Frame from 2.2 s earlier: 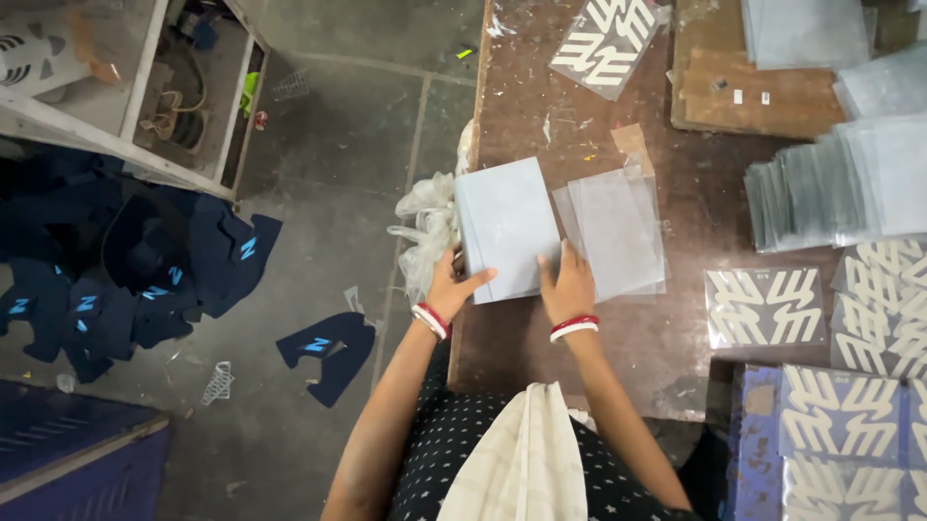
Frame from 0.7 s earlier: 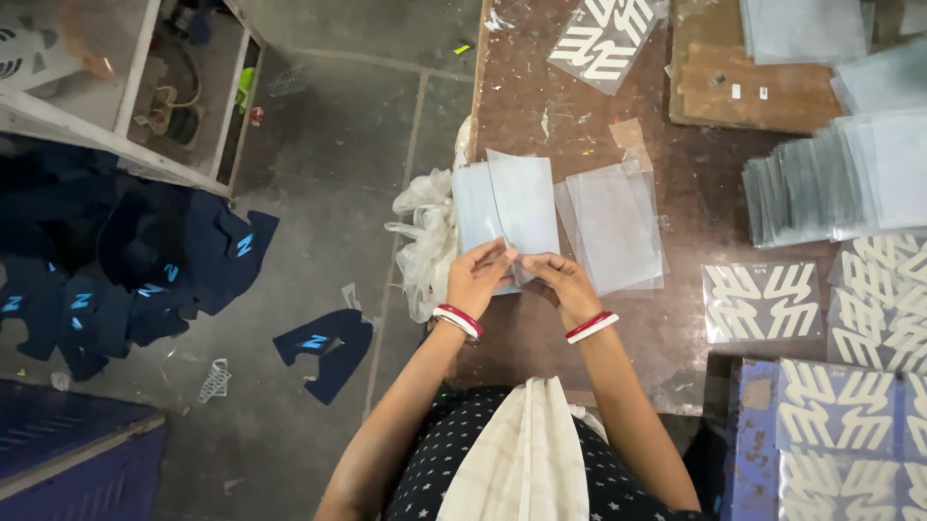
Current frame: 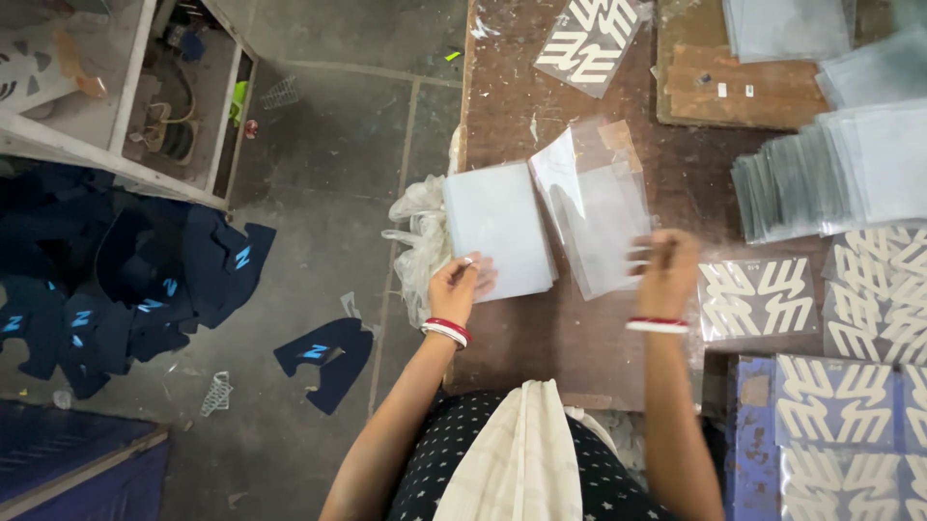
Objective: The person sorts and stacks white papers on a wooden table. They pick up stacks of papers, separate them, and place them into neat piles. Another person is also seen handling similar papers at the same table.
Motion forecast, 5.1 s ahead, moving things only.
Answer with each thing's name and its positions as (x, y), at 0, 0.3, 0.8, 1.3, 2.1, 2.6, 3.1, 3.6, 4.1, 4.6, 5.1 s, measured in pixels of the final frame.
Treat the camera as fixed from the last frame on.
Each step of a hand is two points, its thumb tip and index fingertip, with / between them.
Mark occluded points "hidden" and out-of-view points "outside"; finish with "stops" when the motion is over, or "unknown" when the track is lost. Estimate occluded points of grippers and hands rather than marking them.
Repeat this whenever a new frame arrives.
stack of translucent white sheets: (498, 232) (497, 228) (495, 232) (495, 231) (490, 227) (492, 225) (492, 225) (471, 239) (475, 239) (488, 235) (488, 232)
clear plastic sheet: (594, 195) (613, 215) (614, 211) hidden hidden hidden hidden hidden hidden hidden hidden
clear plastic sheet: hidden hidden (515, 239) (622, 204) (619, 219) (619, 219) (619, 219) hidden hidden hidden hidden
clear plastic sheet: hidden hidden hidden hidden (504, 219) (509, 199) (516, 224) (594, 224) hidden hidden hidden
clear plastic sheet: hidden hidden hidden hidden hidden hidden hidden hidden (477, 232) (596, 210) (612, 222)
left hand: (474, 266)/(479, 256) (477, 265)/(480, 249) (526, 275)/(529, 253) (527, 299)/(522, 260) (518, 266)/(517, 260) (461, 214)/(464, 213) (510, 268)/(524, 261) (464, 269)/(431, 239) (474, 266)/(440, 236) (470, 257)/(434, 234) (477, 254)/(446, 226)
right hand: (656, 235)/(646, 238) (614, 251)/(626, 245) (556, 261)/(556, 252) (624, 252)/(633, 236) (569, 248)/(558, 259) (571, 270)/(569, 247) (578, 249)/(546, 242) (571, 259)/(588, 240) (512, 262)/(525, 228) (626, 248)/(633, 229) (520, 265)/(531, 237)

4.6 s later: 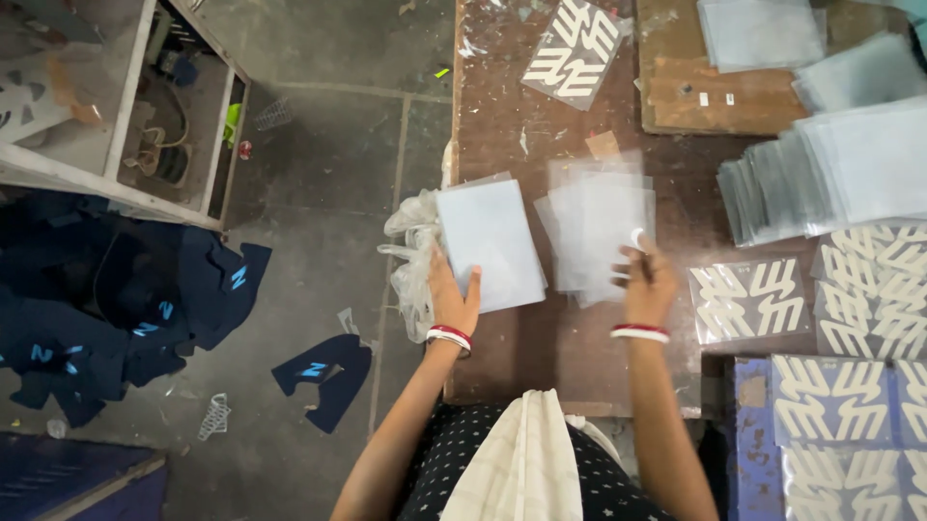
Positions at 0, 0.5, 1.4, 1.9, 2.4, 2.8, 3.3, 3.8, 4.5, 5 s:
stack of translucent white sheets: (491, 245) (492, 242) (496, 240) (501, 238) (500, 236) (496, 239) (504, 244) (499, 242) (502, 241) (513, 245)
clear plastic sheet: (597, 217) (614, 228) hidden hidden hidden hidden hidden hidden hidden hidden
clear plastic sheet: hidden (490, 232) (612, 233) hidden hidden hidden hidden hidden hidden hidden
clear plastic sheet: hidden hidden (498, 235) (508, 234) (509, 229) (540, 232) (625, 244) hidden hidden hidden
clear plastic sheet: hidden hidden hidden hidden hidden hidden (512, 241) (617, 235) (620, 235) hidden
left hand: (475, 268)/(438, 246) (481, 265)/(450, 238) (491, 267)/(457, 237) (491, 265)/(461, 234) (480, 260)/(466, 229) (478, 262)/(465, 231) (482, 267)/(471, 235) (479, 264)/(456, 237) (489, 265)/(460, 240) (486, 270)/(474, 244)
right hand: (629, 254)/(635, 235) (524, 274)/(534, 246) (524, 276)/(542, 240) (552, 252)/(560, 236) (558, 247)/(564, 248) (600, 244)/(603, 242) (557, 259)/(565, 248) (643, 252)/(650, 244) (504, 284)/(521, 253) (498, 285)/(523, 256)

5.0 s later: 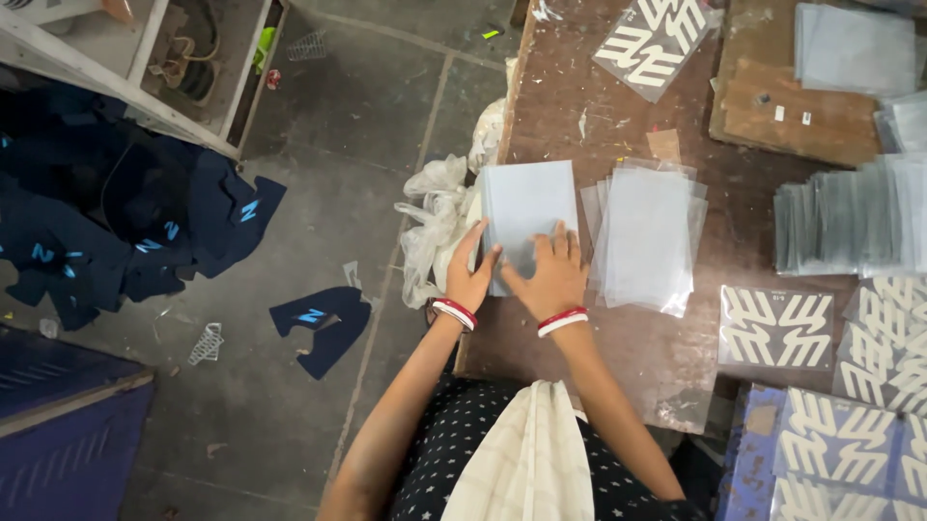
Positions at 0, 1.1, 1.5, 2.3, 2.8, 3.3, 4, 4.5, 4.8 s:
clear plastic sheet: (532, 226) (642, 222) (645, 226) hidden hidden hidden hidden hidden hidden
clear plastic sheet: hidden hidden (538, 227) (663, 247) (669, 241) hidden hidden hidden hidden
clear plastic sheet: hidden hidden hidden hidden (536, 226) (536, 227) (631, 171) (646, 221) hidden
clear plastic sheet: hidden hidden hidden hidden hidden hidden (536, 220) (541, 220) (615, 219)
left hand: (497, 249)/(485, 221) (500, 258)/(504, 248) (516, 258)/(518, 240) (535, 309)/(537, 265) (540, 285)/(541, 269) (528, 258)/(528, 257) (531, 282)/(508, 228) (532, 287)/(518, 245) (519, 291)/(476, 234)
right hand: (507, 266)/(536, 238) (690, 250)/(689, 249) (598, 265)/(594, 256) (689, 280)/(725, 271) (586, 255)/(589, 253) (586, 248)/(575, 270) (685, 250)/(670, 230) (581, 261)/(590, 260) (646, 262)/(653, 260)

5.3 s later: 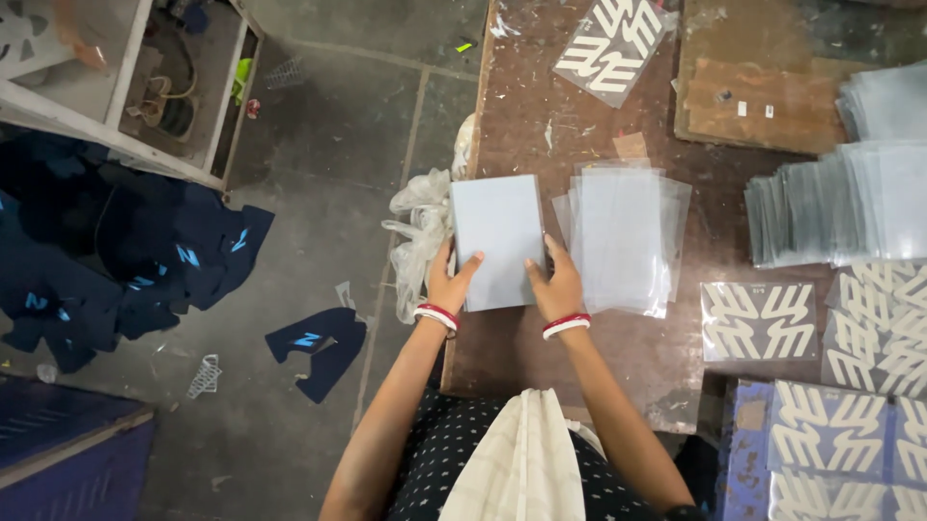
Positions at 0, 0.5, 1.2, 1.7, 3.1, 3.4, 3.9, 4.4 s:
stack of translucent white sheets: (500, 242) (503, 246) (507, 251) (506, 248) (515, 248) stops
clear plastic sheet: hidden (504, 242) (622, 229) hidden hidden hidden hidden hidden
clear plastic sheet: hidden hidden hidden (548, 231) (633, 228) hidden hidden hidden
clear plastic sheet: hidden hidden hidden hidden (524, 234) (630, 233) (628, 229) hidden
clear plastic sheet: hidden hidden hidden hidden hidden hidden (512, 239) (633, 239)
left hand: (482, 254)/(462, 233) (491, 263)/(469, 235) (493, 267)/(475, 238) (496, 262)/(474, 234) (501, 271)/(486, 232) (501, 271)/(486, 232) (502, 272)/(485, 239) (503, 274)/(487, 240)
right hand: (529, 259)/(551, 235) (531, 262)/(552, 232) (596, 251)/(612, 233) (596, 252)/(599, 239) (581, 252)/(578, 247) (671, 249)/(682, 241) (560, 262)/(567, 242) (588, 251)/(597, 238)

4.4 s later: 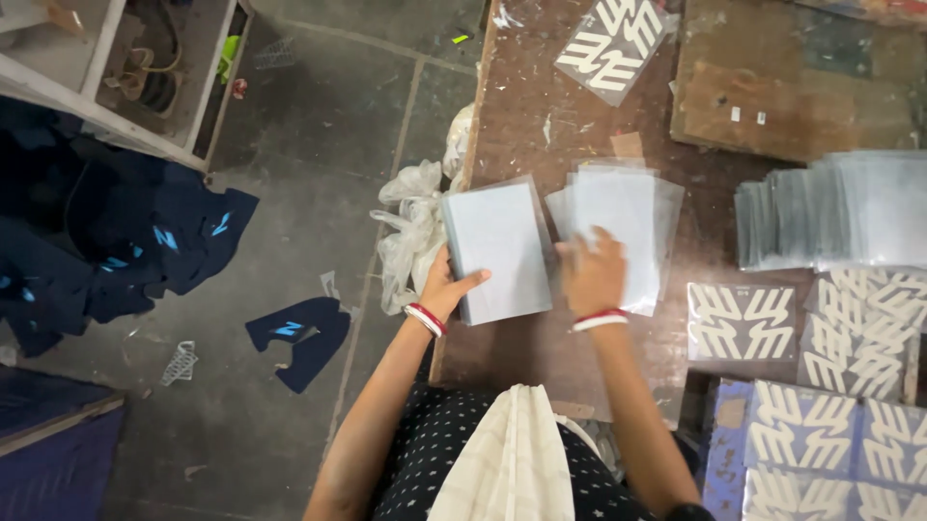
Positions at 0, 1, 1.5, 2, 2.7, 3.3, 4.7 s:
stack of translucent white sheets: (497, 250) (484, 254) (484, 260) (482, 257) (478, 254) (476, 247) (493, 248)
clear plastic sheet: hidden (494, 250) (582, 334) (626, 319) hidden hidden hidden
clear plastic sheet: hidden hidden hidden hidden (545, 223) (601, 226) hidden
clear plastic sheet: hidden hidden hidden hidden hidden (475, 239) (602, 229)
left hand: (486, 275)/(469, 240) (477, 272)/(461, 242) (423, 246)/(454, 241) (443, 250)/(456, 242) (461, 258)/(452, 242) (467, 258)/(455, 238) (482, 260)/(472, 234)
right hand: (570, 249)/(579, 235) (518, 280)/(527, 253) (628, 331)/(622, 316) (665, 313)/(662, 302) (590, 245)/(594, 238) (511, 264)/(524, 239) (499, 288)/(525, 247)

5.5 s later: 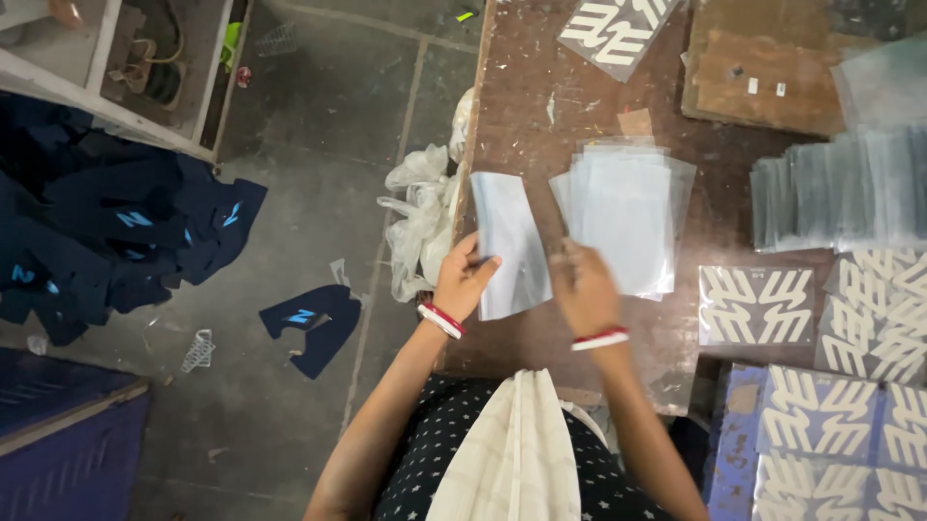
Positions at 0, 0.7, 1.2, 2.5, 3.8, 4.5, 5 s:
clear plastic sheet: hidden hidden hidden (629, 205) (626, 224) hidden hidden
clear plastic sheet: hidden hidden hidden hidden (692, 202) (636, 228) hidden
clear plastic sheet: hidden hidden hidden hidden hidden (508, 250) (636, 210)
left hand: (499, 262)/(494, 232) (475, 262)/(468, 239) (483, 265)/(478, 247) (478, 259)/(472, 245) (477, 268)/(473, 237) (476, 272)/(477, 244) (475, 272)/(472, 239)
right hand: (568, 262)/(577, 249) (657, 248)/(662, 239) (534, 256)/(552, 232) (665, 244)/(665, 230) (706, 243)/(715, 246) (543, 268)/(559, 252) (676, 243)/(685, 232)

